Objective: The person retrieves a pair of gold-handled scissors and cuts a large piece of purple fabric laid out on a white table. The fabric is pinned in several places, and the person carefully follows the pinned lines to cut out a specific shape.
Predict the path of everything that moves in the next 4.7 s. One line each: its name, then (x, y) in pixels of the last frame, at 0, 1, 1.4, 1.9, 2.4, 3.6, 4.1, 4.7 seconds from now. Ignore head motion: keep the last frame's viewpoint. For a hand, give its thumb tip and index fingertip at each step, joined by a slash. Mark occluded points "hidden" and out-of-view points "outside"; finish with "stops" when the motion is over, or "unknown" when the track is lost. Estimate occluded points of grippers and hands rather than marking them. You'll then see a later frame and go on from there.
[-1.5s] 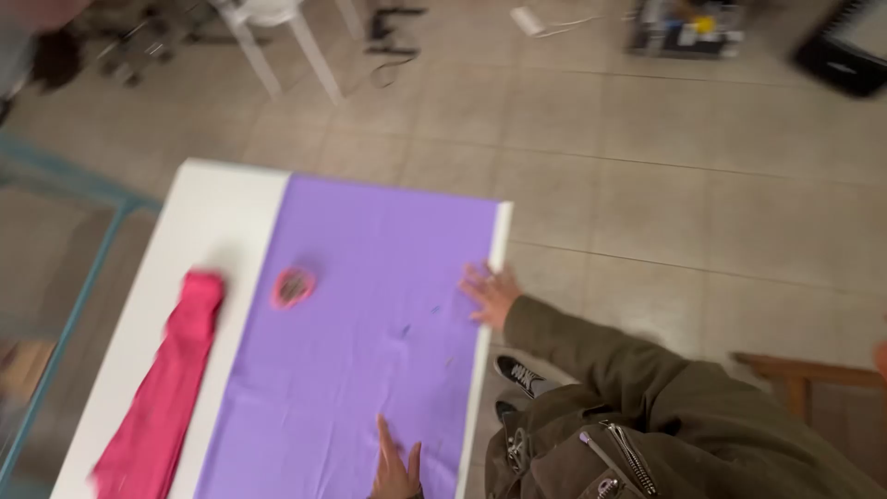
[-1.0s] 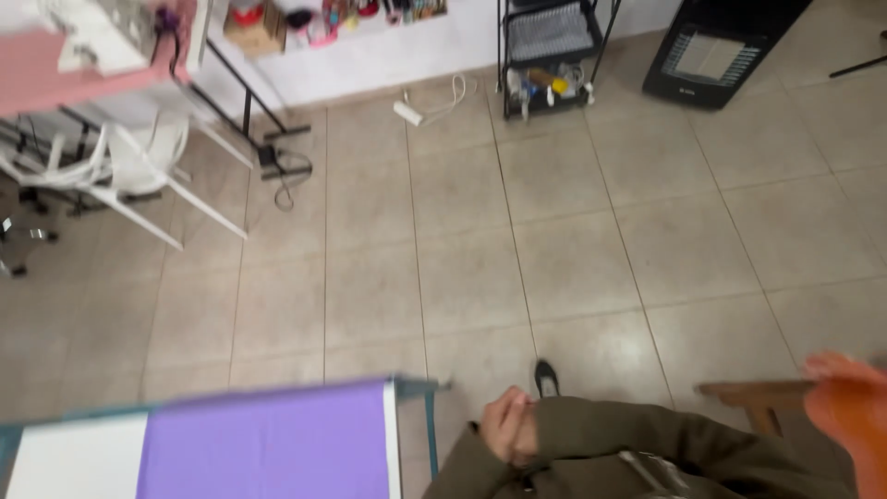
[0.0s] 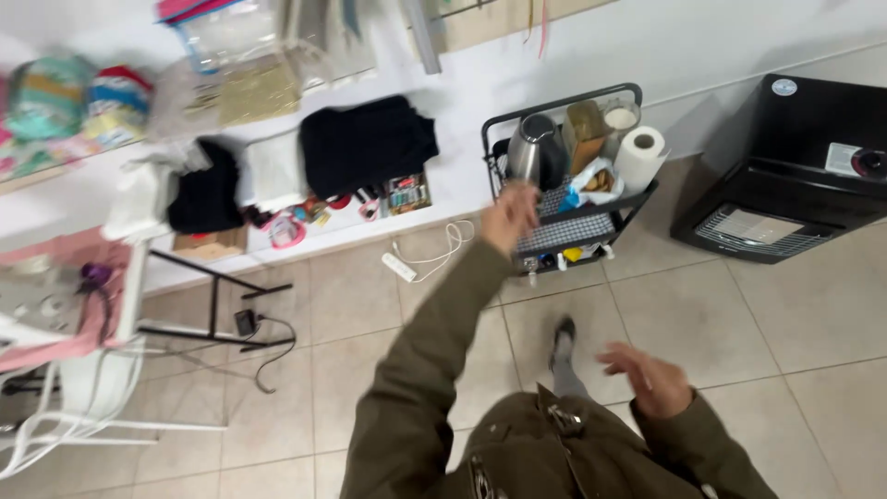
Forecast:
gold-handled scissors: hidden hidden outside outside outside (713, 57) outside outside
silver scissors: hidden outside outside (434, 9) outside hidden hidden hidden
left hand: (527, 199)/(536, 194) outside outside (443, 13)/(453, 5) outside (679, 162)/(683, 172) outside outside
right hand: (624, 361)/(613, 348) (601, 132)/(588, 121) (527, 4)/outside outside outside (700, 110)/(743, 70) outside outside

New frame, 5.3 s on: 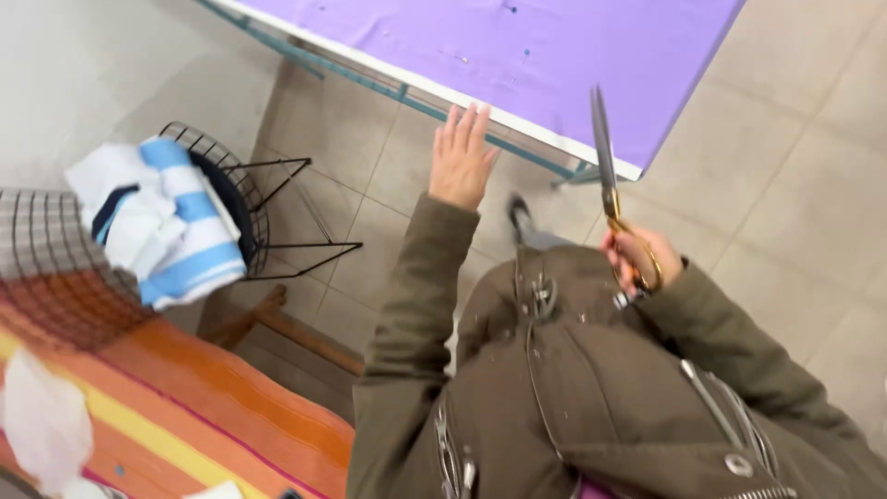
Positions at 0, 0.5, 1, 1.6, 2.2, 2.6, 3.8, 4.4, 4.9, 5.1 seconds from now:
gold-handled scissors: (613, 211) (560, 92) (510, 146) (486, 186) (497, 127) stops
left hand: (495, 150)/(483, 108) (486, 89)/(490, 40) outside (479, 74)/(488, 25) stops
right hand: (623, 235)/(604, 251) (570, 131)/(551, 151) (497, 184)/(494, 187) (473, 222)/(469, 223) (478, 165)/(477, 171) (478, 162)/(478, 173) (479, 168)/(478, 180) (476, 168)/(476, 183) (482, 161)/(480, 175) (482, 161)/(479, 177)

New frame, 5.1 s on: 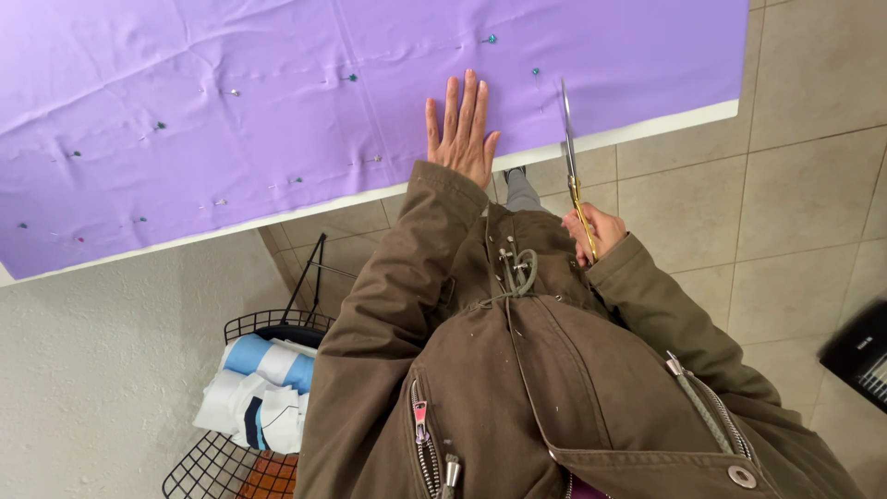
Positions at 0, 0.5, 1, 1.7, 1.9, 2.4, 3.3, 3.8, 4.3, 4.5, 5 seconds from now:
gold-handled scissors: (572, 183) (573, 178) (572, 168) (573, 169) (571, 160) (571, 154) (572, 142) (568, 127) (567, 113) (569, 120) (566, 109)
left hand: (497, 130)/(480, 82) (497, 132)/(480, 84) (497, 132)/(481, 85) (551, 173)/(553, 131) (553, 175)/(554, 132) stops
right hand: (566, 214)/(567, 224) (565, 212)/(569, 224) (563, 203)/(566, 215) (566, 203)/(567, 219) (566, 195)/(565, 209) (566, 190)/(566, 208) (564, 176)/(569, 196) (561, 159)/(564, 183) (559, 146)/(561, 168) (559, 151)/(564, 175) (558, 140)/(561, 164)

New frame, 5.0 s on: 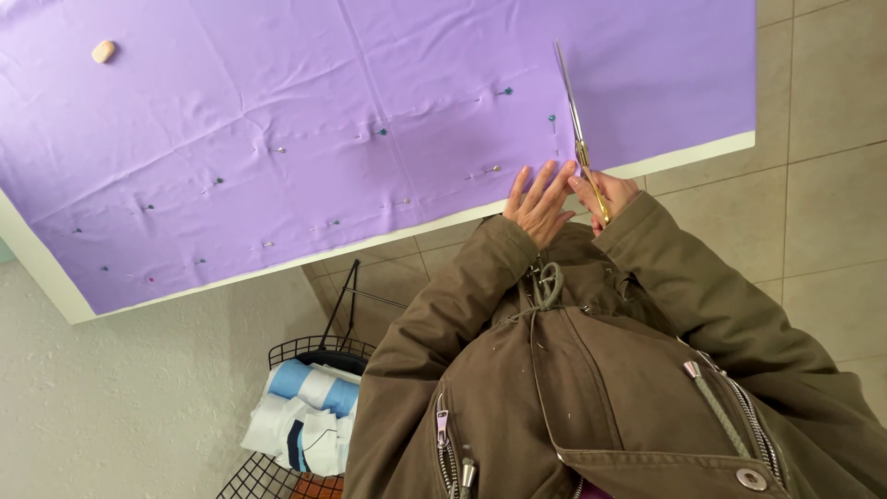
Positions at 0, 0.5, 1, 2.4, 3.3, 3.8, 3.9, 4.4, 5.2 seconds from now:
gold-handled scissors: (581, 148) (581, 136) (580, 130) (570, 109) (736, 146) (729, 117) (728, 119) (720, 116) (654, 157)
purple fabric: (381, 122) (381, 122) (381, 122) (381, 122) (381, 122) (381, 122) (381, 122) (381, 122) (574, 146)
left hand: (572, 212)/(568, 175) (572, 212)/(568, 176) (571, 212)/(571, 177) (571, 215)/(569, 180) (552, 111)/(530, 60) (660, 205)/(626, 171) (653, 202)/(622, 177) (586, 194)/(566, 181) (580, 172)/(586, 166)
right hand: (574, 178)/(579, 199) (572, 165)/(576, 190) (570, 160)/(582, 187) (562, 138)/(578, 174) (768, 171)/(770, 197) (769, 122)/(803, 134) (769, 124)/(802, 134) (754, 109)/(794, 118) (691, 174)/(711, 156)

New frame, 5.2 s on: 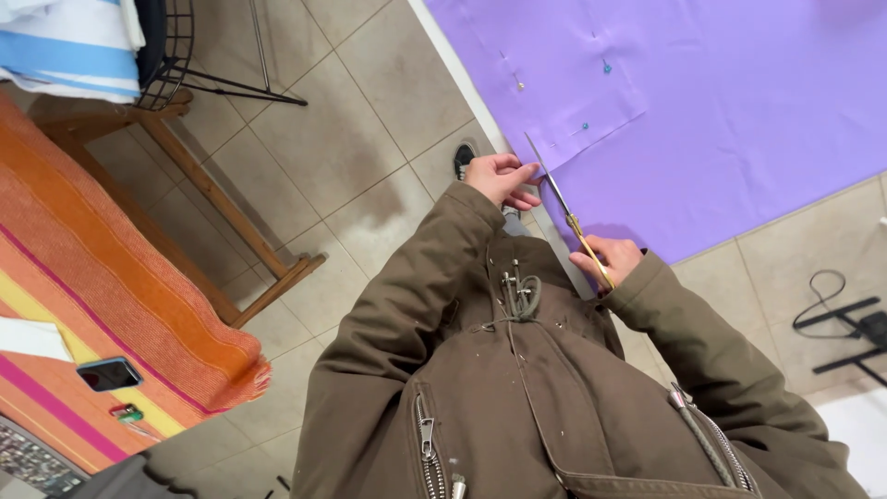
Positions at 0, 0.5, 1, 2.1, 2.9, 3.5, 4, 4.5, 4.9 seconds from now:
gold-handled scissors: (572, 222) (568, 211) (568, 216) (559, 197) (551, 177) (545, 162) (539, 151) (533, 140) (534, 137)
purple fabric: (665, 108) (654, 77) (649, 74) (642, 84) (631, 86) (628, 88) (625, 87) stops
left hand: (532, 165)/(536, 170) (532, 166)/(535, 173) (531, 167)/(535, 173) (531, 170)/(535, 177) (530, 174)/(534, 180) (529, 177)/(532, 184) (528, 179)/(532, 183) (527, 181)/(531, 184) (527, 183)/(528, 189)
right hand: (570, 256)/(584, 265) (566, 245)/(581, 249) (566, 250)/(579, 256) (555, 232)/(570, 237) (550, 213)/(564, 220) (543, 197)/(558, 202) (538, 187)/(547, 189) (533, 176)/(542, 181) (533, 172)/(541, 179)

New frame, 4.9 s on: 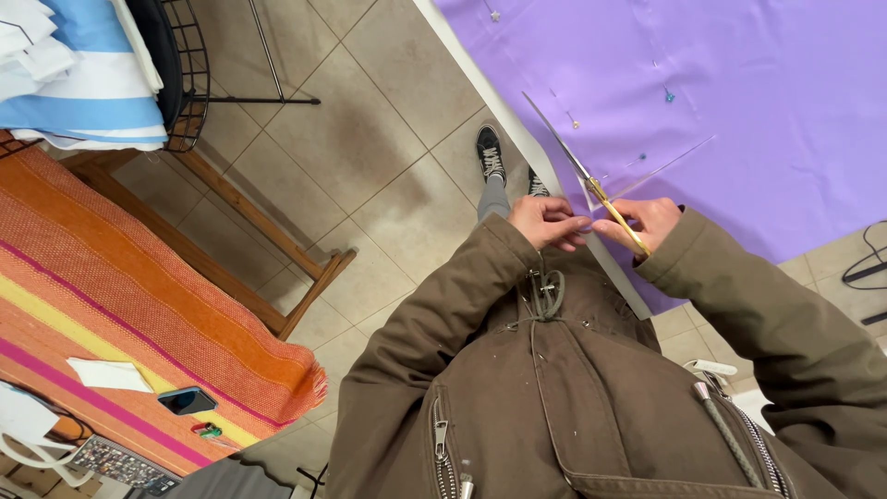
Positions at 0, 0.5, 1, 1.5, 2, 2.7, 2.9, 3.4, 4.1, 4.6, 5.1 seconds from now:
gold-handled scissors: (593, 184) (587, 174) (577, 163) (578, 165) (579, 166) (563, 149) (560, 145) (551, 127) (544, 120) (535, 105) (526, 96)
purple fabric: (686, 125) (682, 121) (679, 121) (680, 112) (687, 75) (666, 70) stops
left hand: (582, 219)/(582, 222) (580, 220)/(584, 219) (580, 223)/(579, 227) (528, 130)/(522, 117) (523, 118)/(525, 123) (527, 123)/(528, 132) (527, 124)/(528, 133) (528, 128)/(530, 133) stops
right hand: (597, 226)/(602, 224) (590, 217)/(602, 218) (579, 205)/(593, 203) (580, 209)/(595, 209) (581, 203)/(601, 206) (563, 187)/(583, 192) (560, 186)/(584, 191) (548, 167)/(572, 181) (544, 163)/(566, 170) (532, 149)/(551, 155) (523, 138)/(536, 141)

